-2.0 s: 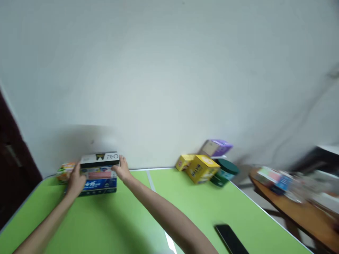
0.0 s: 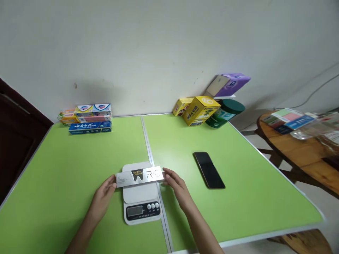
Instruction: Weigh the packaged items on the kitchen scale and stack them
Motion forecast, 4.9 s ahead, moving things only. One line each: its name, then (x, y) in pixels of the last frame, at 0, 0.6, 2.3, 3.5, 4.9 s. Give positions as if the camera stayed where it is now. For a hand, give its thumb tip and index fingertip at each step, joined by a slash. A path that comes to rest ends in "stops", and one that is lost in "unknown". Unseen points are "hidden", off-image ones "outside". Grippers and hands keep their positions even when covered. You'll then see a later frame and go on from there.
silver R&O toothpaste box: (139, 176) (161, 157) (195, 94) (192, 94) (192, 94)
blue toothpaste box: (90, 128) (90, 128) (90, 128) (93, 129) (140, 180)
right hand: (165, 174)/(161, 169) (188, 149)/(180, 146) (203, 115)/(202, 106) (110, 129)/(111, 123) (188, 185)/(181, 178)

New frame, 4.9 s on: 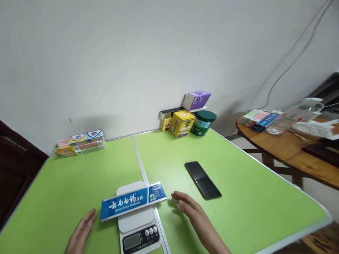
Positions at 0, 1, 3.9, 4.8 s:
blue toothpaste box: (133, 201) (132, 199) (158, 166) (164, 115)
right hand: (178, 197)/(173, 192) (158, 198)/(161, 193) (198, 150)/(195, 157) (199, 97)/(194, 90)

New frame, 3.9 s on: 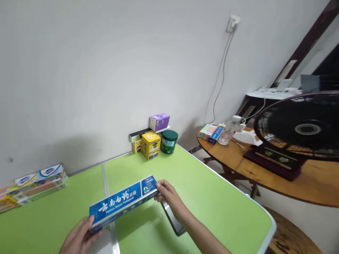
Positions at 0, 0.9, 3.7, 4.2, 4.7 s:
blue toothpaste box: (124, 202) (132, 139) (152, 129) stops
right hand: (156, 181)/(156, 188) (158, 122)/(154, 116) unknown

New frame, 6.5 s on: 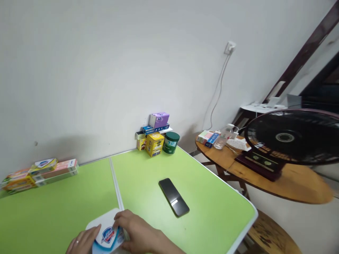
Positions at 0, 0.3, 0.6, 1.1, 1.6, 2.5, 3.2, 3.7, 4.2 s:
white and blue soap box: (109, 238) (135, 203) (159, 145) (159, 131) (157, 134) stops
white and yellow soap box: (43, 166) (43, 166) (43, 166) (43, 166) (43, 166) (48, 166) (101, 229) (104, 238) (144, 198)
right hand: (122, 249)/(111, 227) (149, 207)/(139, 198) (168, 147)/(166, 142) (163, 134)/(163, 129) (139, 210)/(130, 211) unknown

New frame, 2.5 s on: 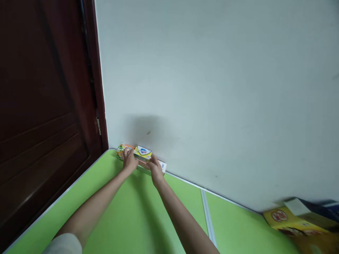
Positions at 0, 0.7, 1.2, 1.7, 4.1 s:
white and yellow soap box: (142, 152) outside outside outside hidden
left hand: (133, 159)/(135, 150) outside outside unknown

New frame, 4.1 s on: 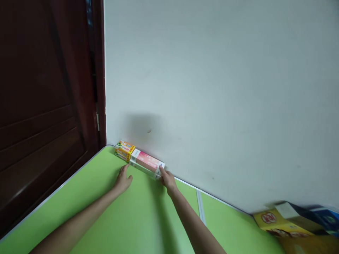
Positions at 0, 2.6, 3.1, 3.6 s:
pink toothpaste box: (147, 162) outside outside outside
left hand: (131, 177)/(131, 166) outside outside outside
right hand: (159, 166)/(159, 172) outside outside unknown

